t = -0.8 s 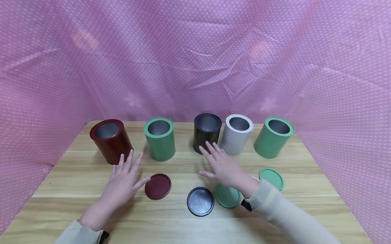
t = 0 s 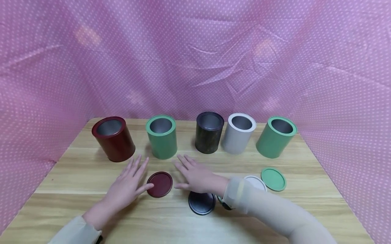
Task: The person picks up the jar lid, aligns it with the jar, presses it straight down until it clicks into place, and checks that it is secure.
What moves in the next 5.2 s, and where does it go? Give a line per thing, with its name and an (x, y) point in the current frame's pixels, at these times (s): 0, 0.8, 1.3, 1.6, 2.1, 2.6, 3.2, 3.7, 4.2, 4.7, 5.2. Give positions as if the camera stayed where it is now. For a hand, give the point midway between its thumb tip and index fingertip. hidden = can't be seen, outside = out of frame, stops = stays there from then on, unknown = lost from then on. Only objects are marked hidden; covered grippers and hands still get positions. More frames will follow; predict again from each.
dark red round lid: (159, 184) (159, 184) (158, 182) (158, 182) (159, 185) (159, 185) (158, 184) (156, 179) (152, 172) (140, 163) (127, 147)
left hand: (148, 171) (150, 180) (150, 180) (150, 181) (152, 185) (153, 185) (153, 185) (151, 179) (145, 172) (133, 162) (120, 149)
right hand: (171, 173) (163, 180) (160, 178) (160, 179) (162, 182) (162, 183) (161, 181) (158, 179) (154, 171) (144, 161) (133, 144)

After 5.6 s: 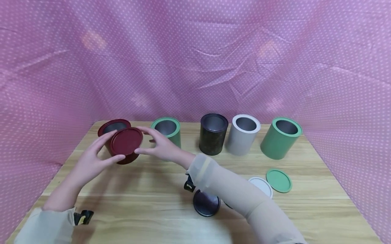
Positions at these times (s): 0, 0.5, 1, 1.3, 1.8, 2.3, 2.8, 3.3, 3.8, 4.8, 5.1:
dark red round lid: (126, 142) (118, 132) (112, 126) (111, 126) (111, 128) stops
left hand: (119, 142) (110, 132) (103, 126) (101, 125) (100, 127) (104, 126) stops
right hand: (132, 139) (124, 130) (118, 124) stops

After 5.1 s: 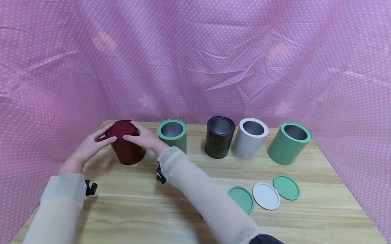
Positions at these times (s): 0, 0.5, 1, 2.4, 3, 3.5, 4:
left hand: (112, 129) (112, 130) (113, 130) (113, 131) (112, 131) (103, 120) (117, 119)
right hand: (125, 128) (124, 128) (125, 128) (125, 128) (125, 128) (122, 116) (155, 114)

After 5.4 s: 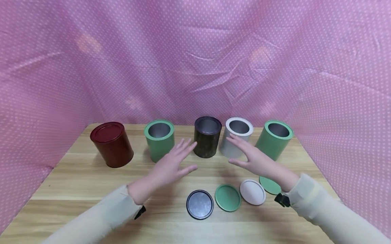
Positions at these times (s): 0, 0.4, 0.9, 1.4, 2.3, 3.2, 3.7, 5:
left hand: (194, 155) (214, 170) (220, 187) (220, 193) (219, 196) (218, 195) unknown
right hand: (225, 149) (228, 162) (231, 178) (231, 191) (228, 194) stops

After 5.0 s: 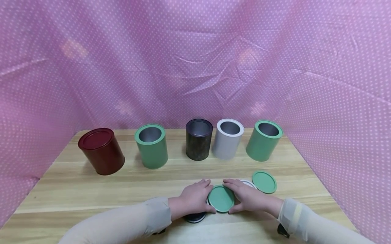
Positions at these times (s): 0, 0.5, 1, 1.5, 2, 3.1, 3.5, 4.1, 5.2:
green round lid: (221, 199) (223, 200) (219, 192) (212, 184) (203, 173) (175, 153) (167, 146) (157, 137) (150, 131)
left hand: (212, 198) (215, 198) (212, 192) (204, 182) (194, 172) (165, 153) (157, 147) (148, 138) (140, 132)
right hand: (222, 197) (224, 197) (220, 190) (214, 183) (206, 172) (179, 152) (172, 145) (164, 136) (155, 130)

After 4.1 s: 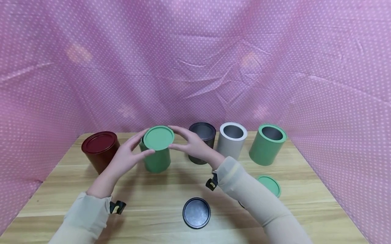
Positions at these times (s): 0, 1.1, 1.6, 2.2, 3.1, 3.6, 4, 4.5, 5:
green round lid: (158, 138) (152, 131) (152, 133) (153, 136) stops
left hand: (150, 139) (143, 132) (142, 134) (143, 136) stops
right hand: (166, 137) (157, 130) (156, 131) stops

